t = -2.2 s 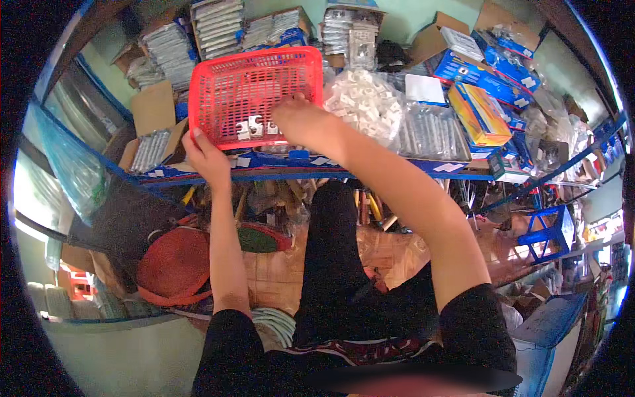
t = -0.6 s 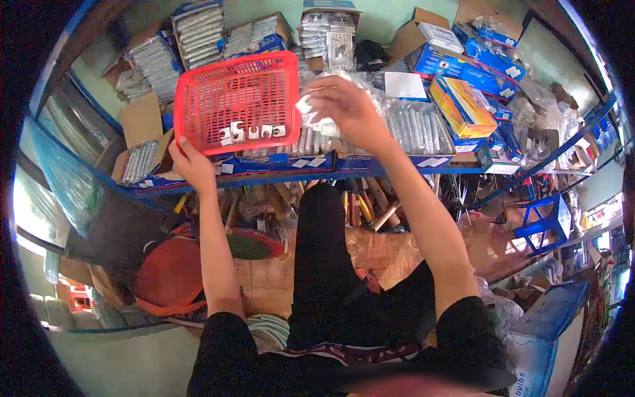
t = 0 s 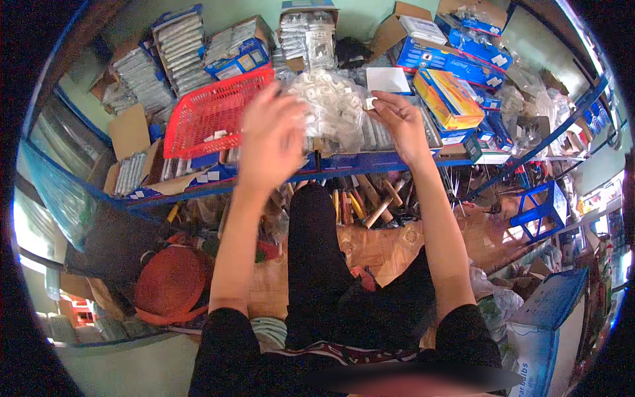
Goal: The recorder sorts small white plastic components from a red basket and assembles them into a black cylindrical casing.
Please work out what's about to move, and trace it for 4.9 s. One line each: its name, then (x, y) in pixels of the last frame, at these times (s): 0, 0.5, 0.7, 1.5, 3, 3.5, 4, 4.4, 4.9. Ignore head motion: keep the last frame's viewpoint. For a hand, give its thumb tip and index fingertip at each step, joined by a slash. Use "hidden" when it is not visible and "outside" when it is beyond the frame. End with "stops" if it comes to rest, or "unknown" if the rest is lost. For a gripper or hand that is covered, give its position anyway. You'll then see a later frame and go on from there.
small white plastic clip: hidden hidden hidden hidden hidden (327, 78) (341, 89) hidden hidden
left hand: (291, 123)/(293, 103) (325, 127)/(324, 124) (324, 125)/(321, 123) (335, 125)/(331, 118) (226, 130)/(218, 123) (324, 86)/(326, 75) (342, 102)/(336, 88) (340, 107)/(338, 99) (341, 104)/(338, 95)
right hand: (376, 104)/(371, 94) (360, 101)/(356, 93) (343, 98)/(337, 88) (349, 115)/(349, 113) (366, 94)/(367, 101) (364, 98)/(366, 103) (359, 111)/(361, 108) (361, 104)/(364, 102) (360, 104)/(364, 104)

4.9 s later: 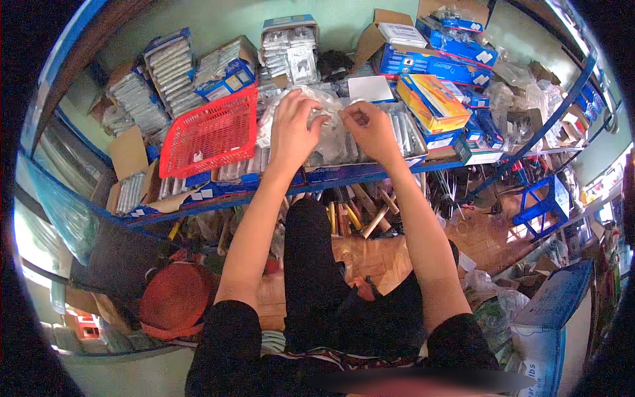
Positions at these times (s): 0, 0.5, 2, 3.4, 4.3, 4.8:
left hand: (321, 117)/(317, 108) (283, 112)/(283, 103) (319, 112)/(310, 101) (307, 156)/(299, 135) (308, 163)/(300, 139) (305, 155)/(298, 138)
right hand: (340, 116)/(345, 115) (342, 119)/(345, 119) (341, 118)/(344, 118) (314, 97)/(318, 92) (229, 157)/(234, 147) (248, 107)/(254, 95)

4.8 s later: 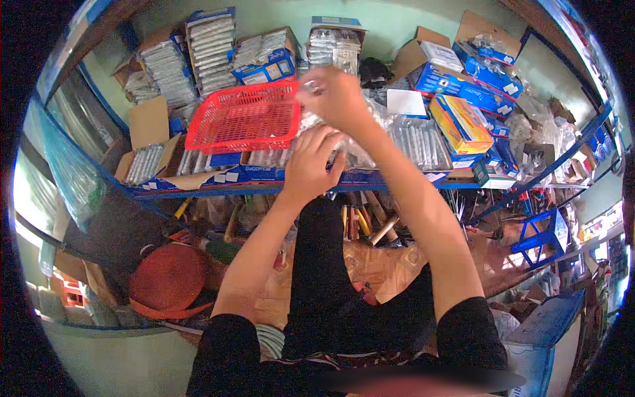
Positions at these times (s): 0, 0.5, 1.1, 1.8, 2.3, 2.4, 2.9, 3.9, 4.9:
clear bag of white plastic clips: (342, 126) (340, 118) (341, 118) (336, 118) (353, 118) (349, 119) (350, 120) (345, 119) (353, 119)
right hand: (298, 96)/(304, 86) (360, 136)/(361, 131) (367, 131)/(374, 124) (356, 112)/(356, 106) (270, 138)/(261, 133) (272, 139)/(268, 137) (273, 134)/(266, 130) (369, 137)/(367, 133) (294, 103)/(289, 95)

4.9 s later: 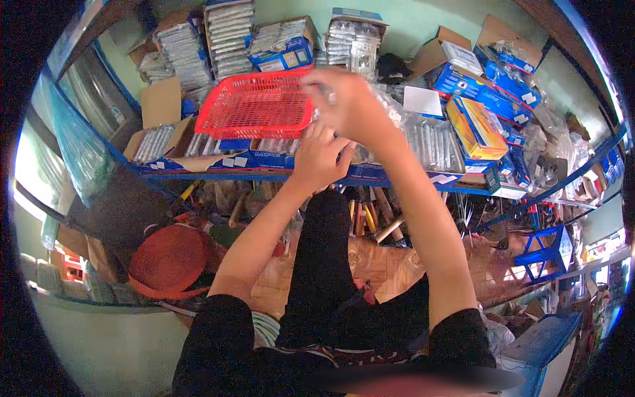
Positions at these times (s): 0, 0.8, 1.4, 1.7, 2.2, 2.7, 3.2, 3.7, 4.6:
clear bag of white plastic clips: (363, 114) (363, 115) (359, 115) (363, 114) (350, 114) (351, 113) (351, 111) (360, 114) (359, 116)
left hand: (343, 149)/(343, 142) (350, 147)/(363, 129) (348, 149)/(358, 130) (342, 152)/(349, 135) (345, 145)/(357, 129) (343, 144)/(356, 127) (371, 130)/(377, 121) (358, 109)/(363, 98) (374, 108)/(364, 107)
right hand: (304, 94)/(299, 86) (253, 145)/(277, 135) (258, 133)/(261, 128) (286, 97)/(290, 91) (369, 124)/(371, 123) (376, 129)/(378, 119) (381, 126)/(386, 126) (375, 138)/(385, 143) (394, 128)/(396, 129)

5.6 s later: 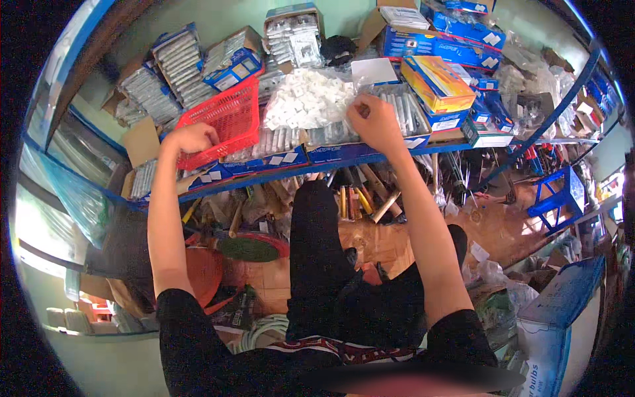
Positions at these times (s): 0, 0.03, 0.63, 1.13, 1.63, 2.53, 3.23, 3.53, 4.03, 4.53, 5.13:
clear bag of white plastic clips: (310, 99) (310, 99) (312, 103) (316, 102) (314, 98) (309, 100) (306, 99) (313, 101) (318, 100) (310, 89) (311, 63)
left hand: (207, 148)/(214, 141) (206, 147)/(214, 141) (324, 82)/(324, 80) (333, 108)/(332, 94) (314, 93)/(307, 69) (229, 141)/(240, 133) (339, 103)/(342, 83) (336, 98)/(310, 72) (315, 90)/(297, 64) (321, 118)/(307, 65) (294, 86)/(293, 74)
right hand: (350, 109)/(354, 111) (350, 109)/(354, 111) (350, 108)/(355, 110) (352, 108)/(357, 109) (351, 108)/(356, 110) (351, 111)/(355, 111) (353, 108)/(357, 108) (354, 107)/(357, 108) (349, 111)/(353, 110) (329, 76)/(333, 77) (292, 87)/(301, 69)

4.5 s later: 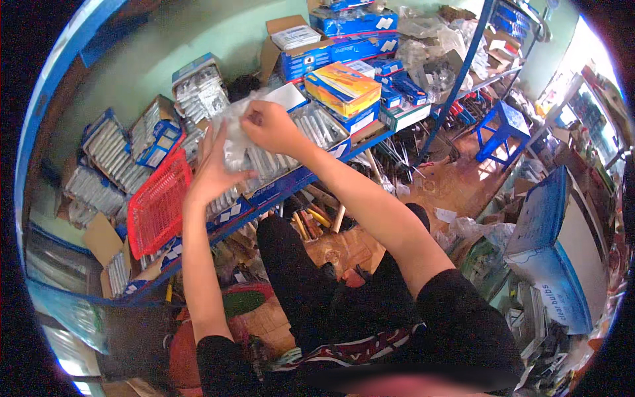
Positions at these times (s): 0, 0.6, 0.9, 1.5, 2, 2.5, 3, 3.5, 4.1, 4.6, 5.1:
clear bag of white plastic clips: (230, 141) (223, 118) (242, 135) (246, 146) (330, 96) (452, 107) (484, 88) (475, 82) (473, 83) stops
clear bag with coiled white tubing: hidden hidden hidden hidden hidden hidden hidden (427, 29) (407, 32) (383, 12) (394, 14)
left hand: (249, 164)/(221, 119) (216, 144)/(211, 133) (220, 146)/(225, 136) (221, 139)/(225, 145) (269, 88)/(284, 75) (400, 54)/(397, 53) (406, 41)/(403, 41) (408, 46)/(405, 39) (392, 44)/(392, 30) outside/(362, 2) (390, 13)/(380, 10)
right hand: (242, 124)/(247, 123) (213, 149)/(216, 128) (231, 180)/(266, 108) (243, 146)/(252, 128) (358, 90)/(361, 78) (473, 115)/(475, 111) (492, 89)/(498, 89) (485, 82)/(488, 84) (469, 82)/(483, 84) (480, 85)/(492, 97) (471, 86)/(473, 90)

